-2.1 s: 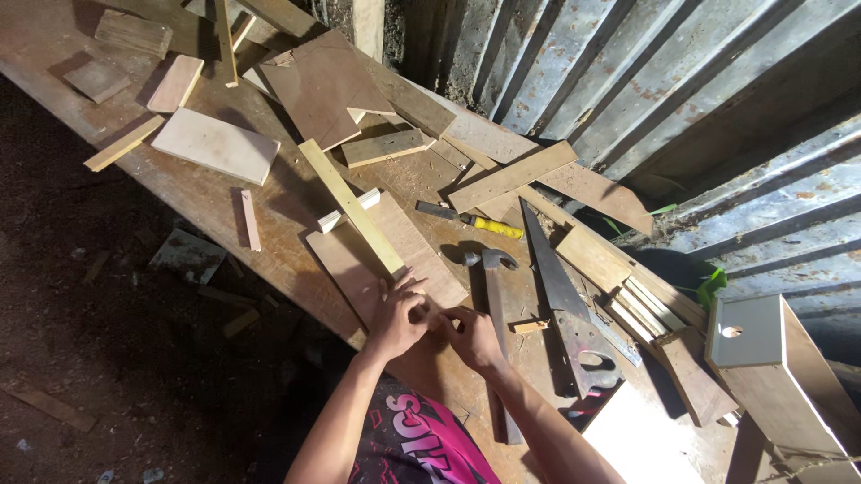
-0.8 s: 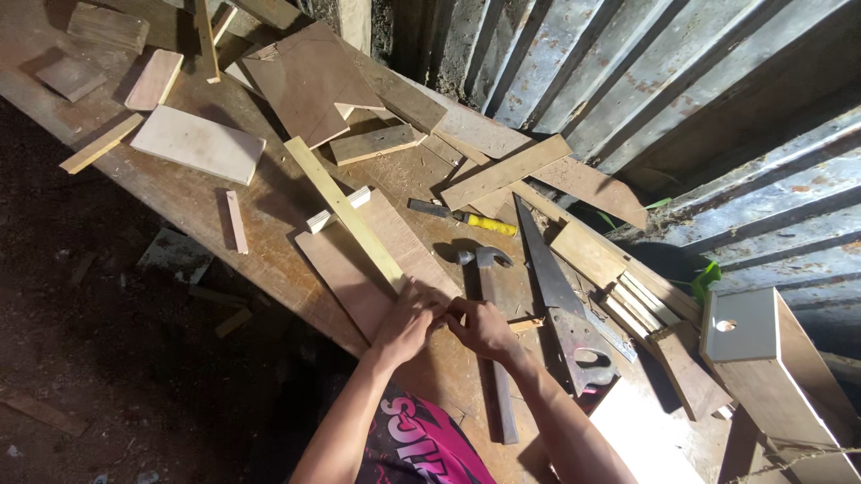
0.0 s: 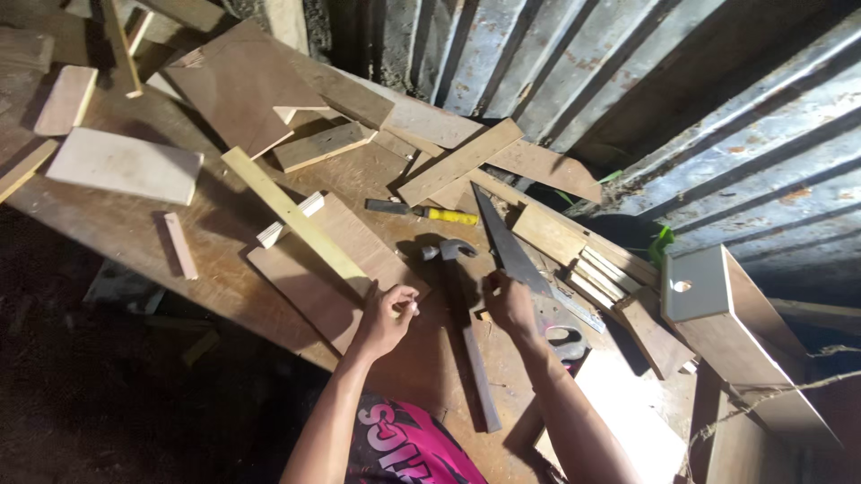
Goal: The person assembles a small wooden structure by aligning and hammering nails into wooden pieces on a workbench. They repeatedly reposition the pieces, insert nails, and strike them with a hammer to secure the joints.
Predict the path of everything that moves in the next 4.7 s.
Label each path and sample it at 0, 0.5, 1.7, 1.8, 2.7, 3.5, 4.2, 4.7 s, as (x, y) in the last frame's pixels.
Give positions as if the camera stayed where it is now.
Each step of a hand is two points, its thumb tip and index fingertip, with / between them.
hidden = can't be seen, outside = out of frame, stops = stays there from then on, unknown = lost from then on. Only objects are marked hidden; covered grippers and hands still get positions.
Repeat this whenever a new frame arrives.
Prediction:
bunch of small nails: (408, 308) (410, 302) hidden hidden (397, 305) (404, 303) (409, 319) (413, 329)
left hand: (414, 305)/(414, 298) (411, 300)/(413, 300) (412, 297)/(413, 294) (418, 305)/(419, 300) (407, 299)/(400, 307) stops
right hand: (487, 277)/(490, 280) (552, 273)/(559, 282) (428, 307)/(432, 301) (426, 307)/(428, 303) (572, 294)/(579, 293) (553, 288)/(558, 288) (422, 309)/(418, 308) (560, 279)/(560, 272)

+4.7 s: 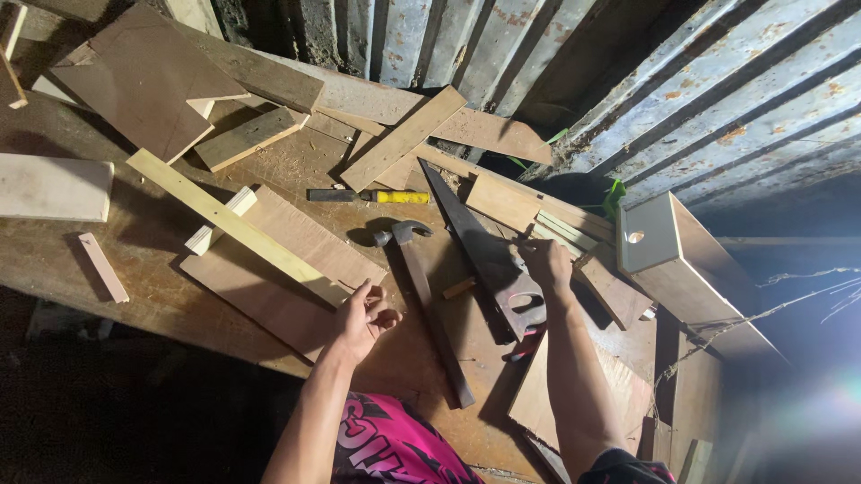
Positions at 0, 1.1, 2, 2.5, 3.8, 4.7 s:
hand saw: (488, 255) (488, 255) (488, 255) (462, 278) (456, 271) (456, 271)
bunch of small nails: (375, 317) (377, 313) (375, 311) (376, 309) (374, 312) (385, 295)
left hand: (368, 281)/(379, 295) (372, 287)/(386, 298) (369, 285)/(382, 293) (371, 284)/(384, 292) (368, 278)/(382, 289) (367, 268)/(397, 274)
right hand: (522, 248)/(521, 241) (510, 249)/(508, 243) (504, 261)/(506, 256) (499, 284)/(497, 280) (486, 254)/(490, 255) (413, 283)/(415, 289)

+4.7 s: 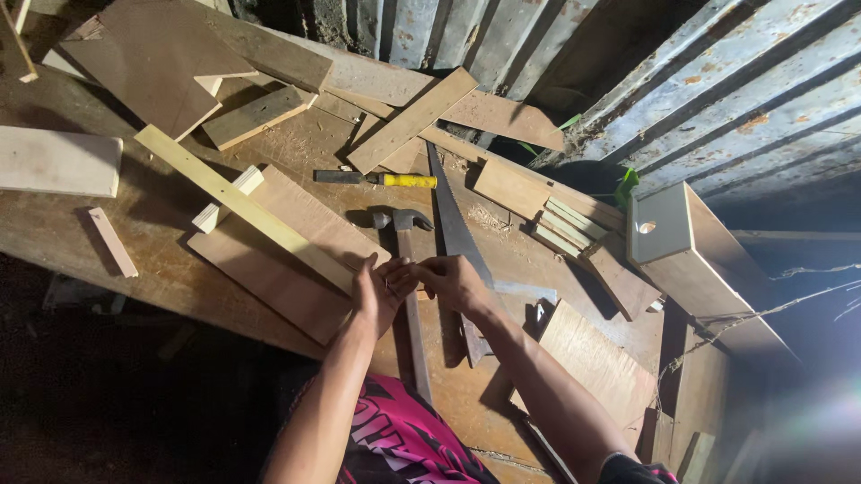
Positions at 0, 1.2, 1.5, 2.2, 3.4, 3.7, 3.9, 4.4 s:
plywood base with crossed wooden strips: (281, 237) (281, 237) (281, 237) (281, 237) (281, 237) (283, 237) (257, 227) (228, 228)
bunch of small nails: (391, 285) (371, 293) (374, 290) (345, 286) hidden hidden hidden hidden
left hand: (374, 257)/(403, 263) (363, 264)/(381, 271) (353, 260)/(393, 264) (315, 270)/(352, 257) (299, 282)/(307, 296) (335, 273)/(327, 278) (309, 259)/(305, 268) (350, 292)/(347, 281)
right hand: (419, 273)/(421, 279) (516, 229)/(524, 231) (490, 230)/(495, 230) (348, 283)/(351, 275) (352, 271)/(355, 266) (379, 254)/(387, 261) (420, 250)/(423, 258) (381, 289)/(381, 280)

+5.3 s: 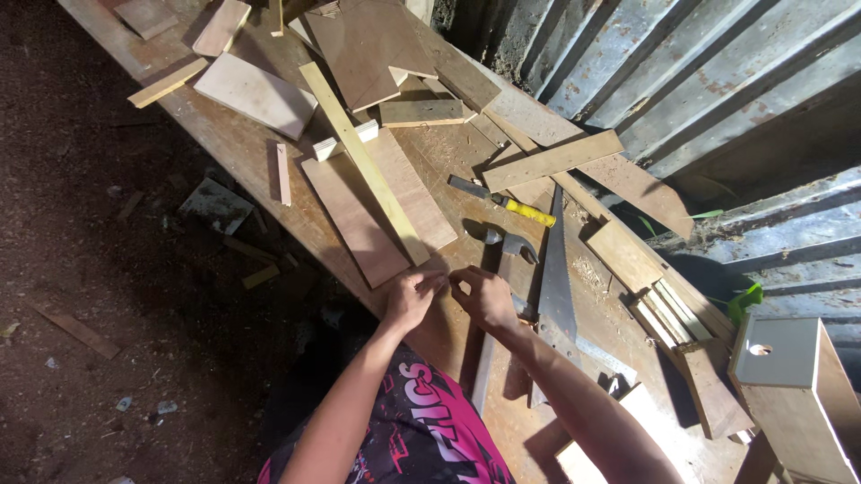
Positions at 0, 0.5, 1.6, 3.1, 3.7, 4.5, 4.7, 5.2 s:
claw hammer: (496, 305) (496, 303) (522, 340) (495, 326) (492, 328) (520, 322) stops
thin metal nail: (445, 278) (442, 284) (444, 280) (446, 281) (447, 283) (437, 281) (437, 282) (426, 273)
left hand: (440, 280)/(442, 274) (435, 284)/(433, 289) (431, 289)/(435, 282) (440, 295)/(440, 288) (438, 297)/(437, 288) (434, 291)/(430, 271) (432, 285)/(430, 281) (426, 268)/(421, 282)
right hand: (453, 286)/(451, 276) (479, 266)/(492, 272) (486, 314)/(499, 309) (472, 308)/(483, 301) (469, 309)/(480, 310) (499, 293)/(515, 289) stops

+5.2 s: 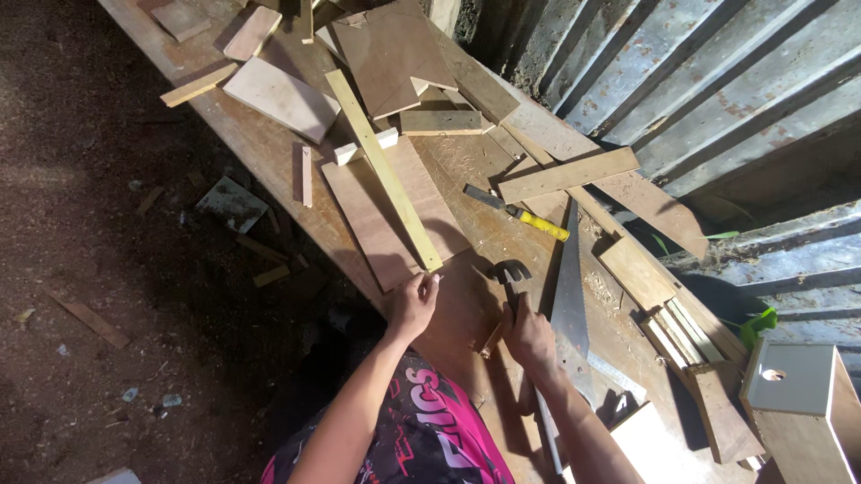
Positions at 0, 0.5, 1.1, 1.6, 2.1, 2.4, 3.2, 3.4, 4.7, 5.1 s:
plywood base with crossed wooden strips: (391, 202) (391, 202) (391, 202) (391, 202) (391, 202) (389, 202) (410, 216) stops
claw hammer: (527, 336) (530, 338) (595, 352) stops
small rectangular wooden block: (636, 273) (636, 273) (636, 273) (636, 273) (629, 260) (597, 223) (455, 241) (427, 246) (426, 255) (427, 257)
left hand: (437, 275)/(431, 289) (437, 282)/(429, 298) (444, 279)/(442, 294) (465, 283)/(463, 297) (463, 303)/(470, 312) (439, 269)/(413, 257) (423, 282)/(416, 268) (399, 274)/(408, 262) (414, 282)/(411, 277) (413, 283)/(411, 275)
right hand: (505, 305)/(519, 301) (501, 308)/(517, 306) (563, 325)/(578, 331) (600, 322)/(607, 326) (615, 288)/(647, 253) (572, 250)/(588, 230) (443, 264)/(461, 247) (412, 277)/(456, 242) (435, 271)/(444, 259) (434, 270)/(443, 260)

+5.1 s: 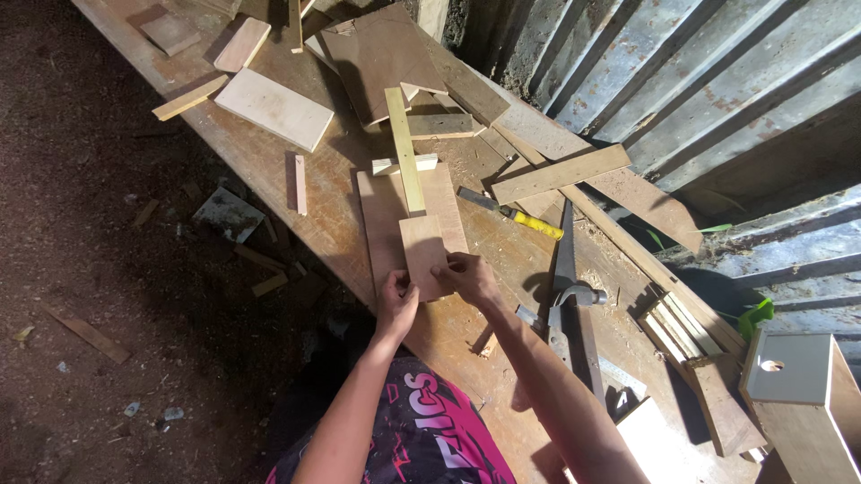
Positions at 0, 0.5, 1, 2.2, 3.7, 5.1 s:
plywood base with crossed wooden strips: (409, 215) (409, 215) (410, 213) (412, 221) (421, 229) (425, 253)
small rectangular wooden block: (426, 257) (427, 255) (427, 254) (458, 247) (469, 241) (490, 234)
left hand: (414, 283)/(412, 276) (414, 282)/(411, 275) (413, 278)/(410, 271) (412, 278)/(404, 271) (441, 301)/(418, 277) (439, 293)/(412, 265)
right hand: (434, 270)/(443, 260) (435, 270)/(443, 264) (436, 267)/(443, 264) (447, 274)/(467, 230) (460, 274)/(489, 238) (480, 265)/(491, 256)

